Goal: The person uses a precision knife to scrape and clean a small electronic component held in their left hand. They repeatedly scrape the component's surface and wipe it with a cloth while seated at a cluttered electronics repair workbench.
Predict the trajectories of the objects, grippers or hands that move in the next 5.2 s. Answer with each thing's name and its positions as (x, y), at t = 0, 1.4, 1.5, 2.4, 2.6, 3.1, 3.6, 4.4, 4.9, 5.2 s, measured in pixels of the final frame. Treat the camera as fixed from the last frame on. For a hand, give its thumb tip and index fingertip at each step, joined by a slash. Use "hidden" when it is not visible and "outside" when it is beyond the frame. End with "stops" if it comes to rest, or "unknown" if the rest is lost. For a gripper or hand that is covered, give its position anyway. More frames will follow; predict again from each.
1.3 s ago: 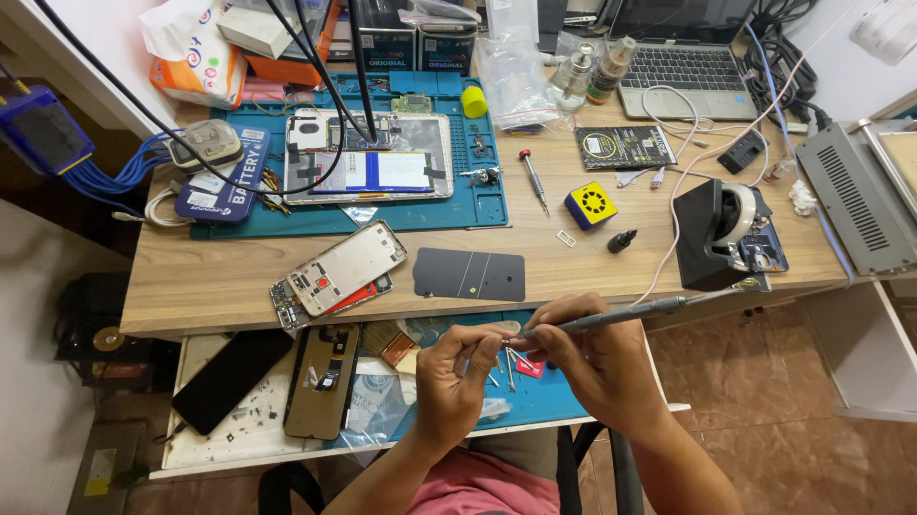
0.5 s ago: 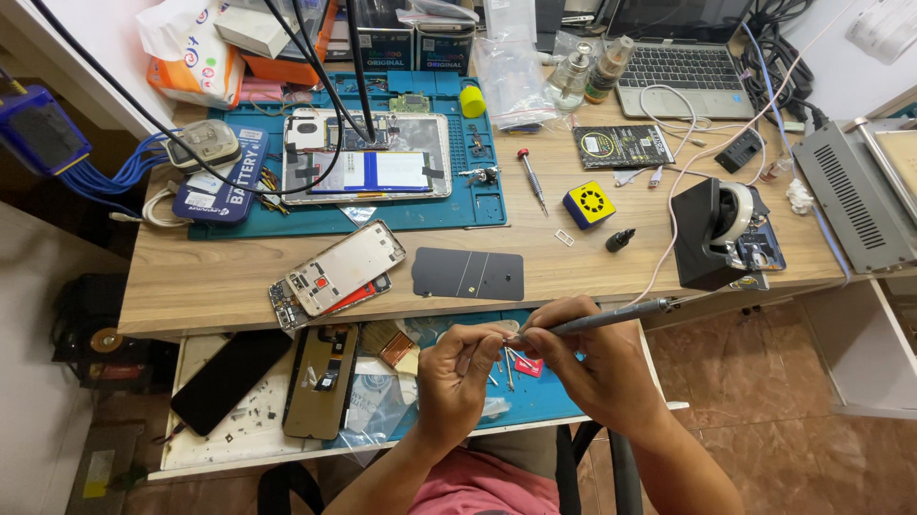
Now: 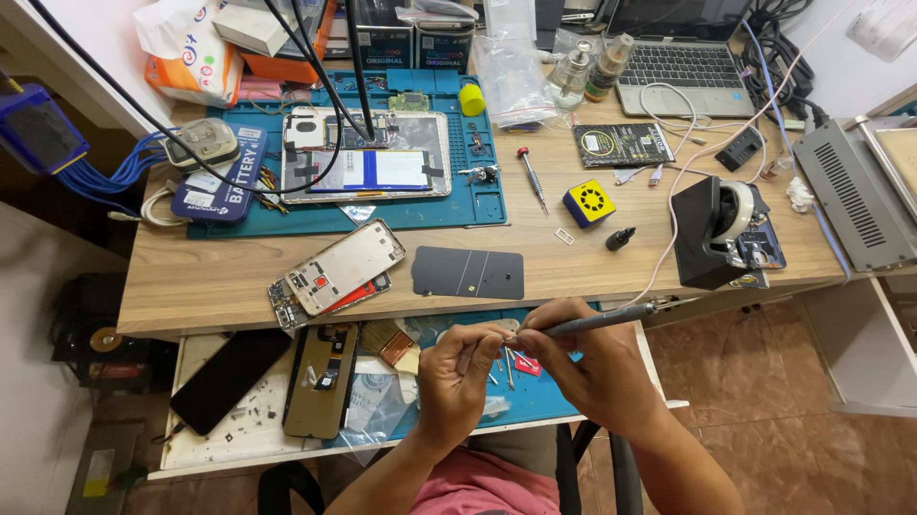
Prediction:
grey metal precision knife: (596, 320) (569, 345) (574, 345) (579, 342) (578, 341) (686, 395) (626, 394) (622, 389) stops
tiny electronic component: (507, 339) (549, 167) (555, 166) (580, 169) (575, 170) (518, 359) (507, 376) stops
left hand: (496, 342)/(503, 339) (529, 186)/(532, 182) (532, 181)/(536, 177) (557, 180)/(562, 177) (556, 180)/(559, 180) (503, 363)/(514, 358) (492, 379)/(499, 376) stops
right hand: (525, 338)/(528, 334) (525, 351)/(524, 354) (532, 350)/(528, 352) (532, 352)/(531, 354) (530, 352)/(529, 356) (621, 388)/(619, 379) (554, 384)/(553, 379) (545, 382)/(544, 374) stops

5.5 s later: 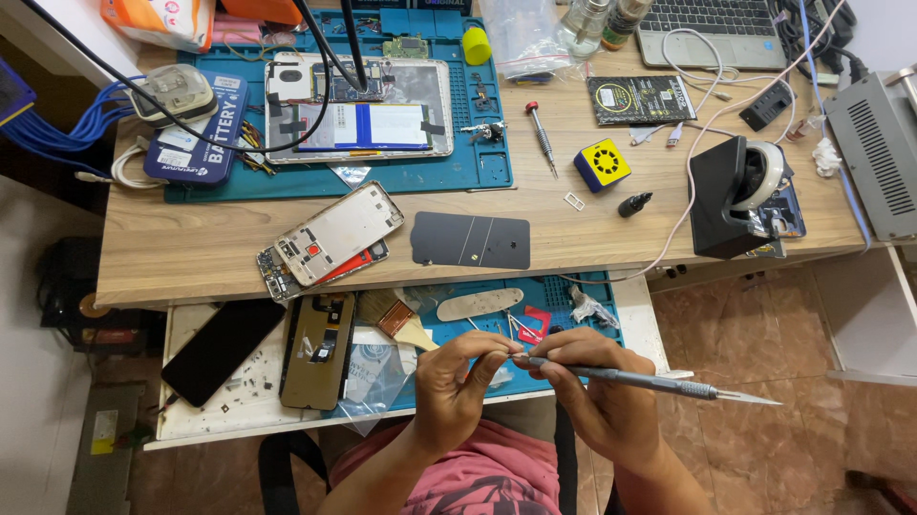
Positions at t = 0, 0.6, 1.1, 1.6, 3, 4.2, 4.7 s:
grey metal precision knife: (636, 379) (626, 388) (706, 393) (666, 368) (543, 304) (642, 324) (636, 325)
tiny electronic component: (514, 355) (513, 357) (514, 257) (577, 118) (500, 268) (515, 331) (514, 331)
left hand: (502, 356)/(509, 353) (501, 356)/(509, 353) (506, 264)/(510, 263) (551, 133)/(553, 138) (493, 267)/(499, 273) (503, 334)/(509, 327) (503, 334)/(509, 327)
right hand: (548, 368)/(553, 362) (542, 374)/(544, 365) (636, 369)/(636, 355) (602, 355)/(597, 346) (525, 271)/(522, 265) (569, 331)/(560, 321) (559, 333)/(556, 321)

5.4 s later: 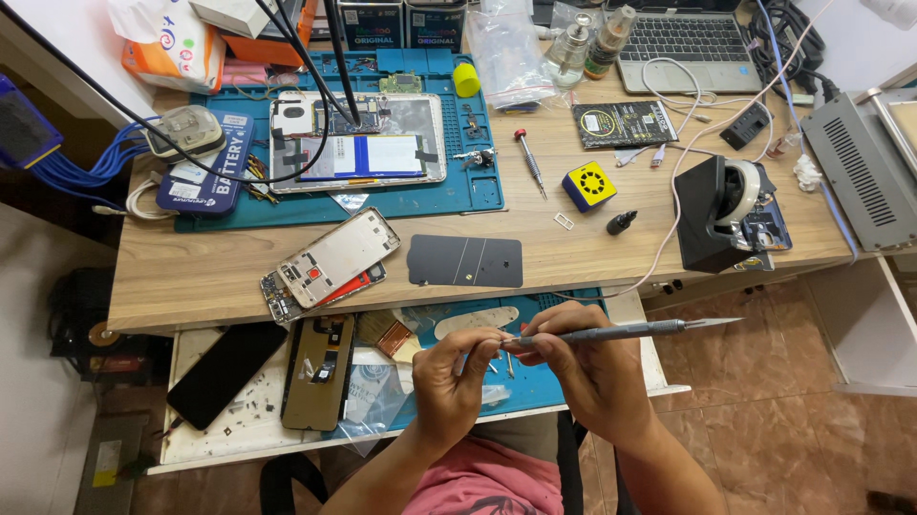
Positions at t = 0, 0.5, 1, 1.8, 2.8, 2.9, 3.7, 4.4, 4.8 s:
grey metal precision knife: (616, 332) (615, 330) (688, 336) (601, 220) (594, 228) (592, 231) (559, 282) (520, 280) (519, 280)
tiny electronic component: (504, 342) (503, 341) (497, 321) (474, 141) outside (495, 21) (462, 249) (472, 256) (474, 259)
left hand: (491, 345)/(499, 338) (489, 343)/(498, 337) (481, 325)/(489, 320) (465, 138)/(471, 141) (486, 12)/(490, 4) (484, 34)/(490, 32) (455, 246)/(462, 252) (466, 258)/(469, 260) (468, 262)/(471, 261)
right hand: (545, 340)/(543, 333) (545, 338)/(543, 328) (606, 325)/(598, 324) (567, 211)/(553, 220) (560, 220)/(554, 222) (561, 222)/(557, 220) (505, 259)/(509, 253) (477, 262)/(488, 244) (480, 265)/(492, 251)

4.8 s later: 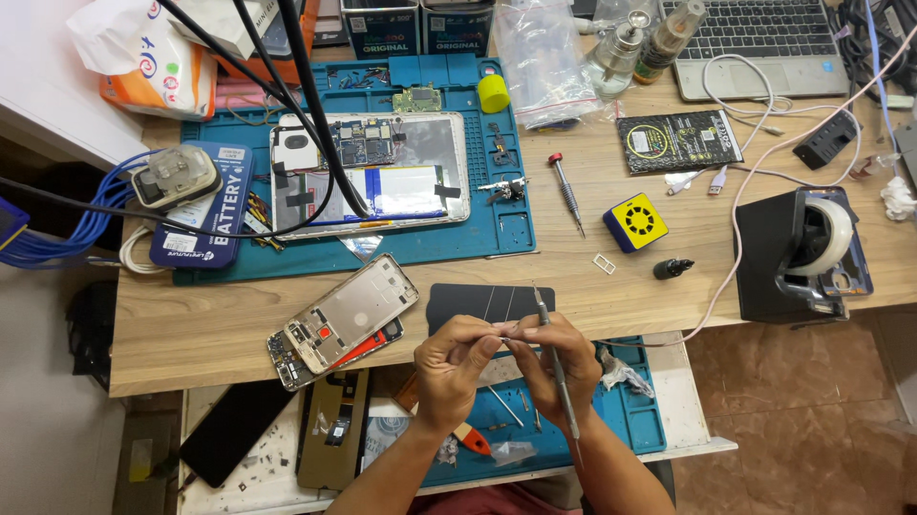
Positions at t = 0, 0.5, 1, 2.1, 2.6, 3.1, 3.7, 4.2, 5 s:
grey metal precision knife: (557, 372) (559, 375) (572, 357) (567, 389) (573, 390) (577, 382) (572, 387) stops
left hand: (497, 341)/(500, 336) (500, 348)/(500, 331) (486, 344)/(481, 336) (514, 334)/(515, 334) stops
right hand: (511, 346)/(525, 335) (512, 344)/(520, 334) (539, 329)/(546, 315) (548, 354)/(546, 350) stops

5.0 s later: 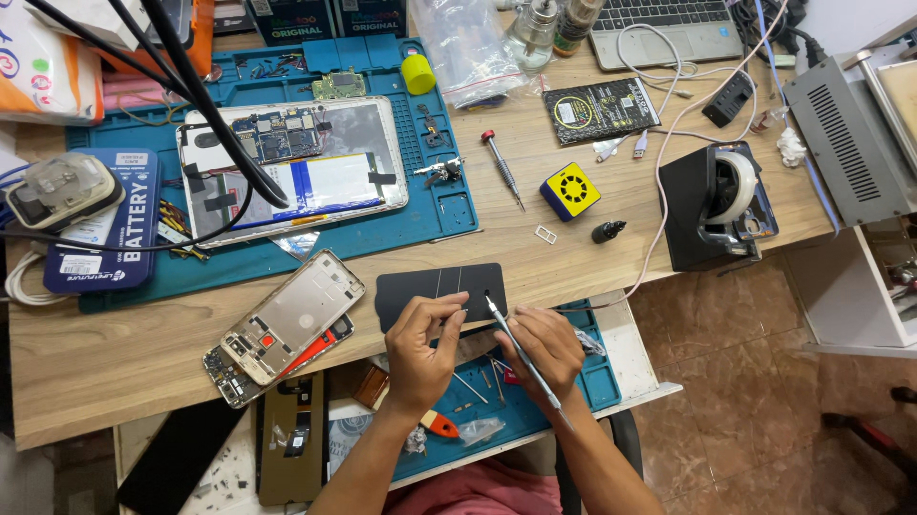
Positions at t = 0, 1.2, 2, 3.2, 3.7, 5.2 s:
grey metal precision knife: (526, 360) (526, 396) (487, 397) (421, 422) (424, 422) (577, 428)
tiny electronic component: (466, 310) (462, 349) (465, 339) (463, 340) (462, 341) (505, 174)
left hand: (461, 309)/(463, 311) (453, 351)/(452, 348) (458, 346)/(456, 339) (456, 346)/(453, 339) (455, 347)/(454, 339) (479, 197)/(475, 174)
right hand: (495, 332)/(504, 326) (541, 349)/(528, 345) (515, 336)/(516, 330) (493, 343)/(494, 337) (491, 342)/(493, 338) (517, 374)/(512, 376)

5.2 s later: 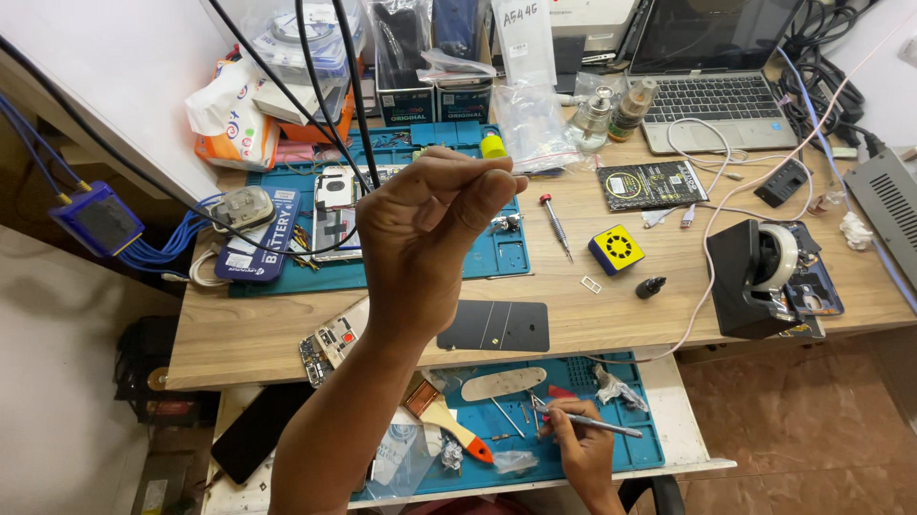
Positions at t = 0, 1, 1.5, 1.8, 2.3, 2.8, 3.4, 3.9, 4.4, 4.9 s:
grey metal precision knife: (590, 422) (602, 359) (580, 346) (566, 350) stops
tiny electronic component: (519, 175) (498, 341) (498, 355) (497, 356) stops
crumpled white wiping cloth: (616, 388) (616, 388) (616, 388) (616, 388) (616, 388) (615, 390) (570, 390) (510, 364) (528, 363) (522, 372)
small clear plastic packet: (514, 461) (514, 461) (514, 461) (514, 461) (510, 469) (563, 417) (563, 417) hidden hidden hidden
left hand: (504, 185)/(503, 174) (495, 350)/(495, 347) (494, 357)/(494, 355) (494, 357)/(492, 353) (492, 361)/(490, 357) (492, 363)/(491, 357) (503, 369)/(501, 365) (500, 367)/(502, 367) (496, 366)/(498, 367) (498, 359)/(497, 364)
right hand: (555, 410)/(551, 412) (569, 394)/(594, 415) (566, 402)/(593, 414) (580, 403)/(580, 403) (521, 459)/(520, 438) (622, 393)/(625, 378) (564, 398)/(578, 404) (502, 373)/(497, 371) (523, 369)/(522, 364) (523, 371)/(522, 366)

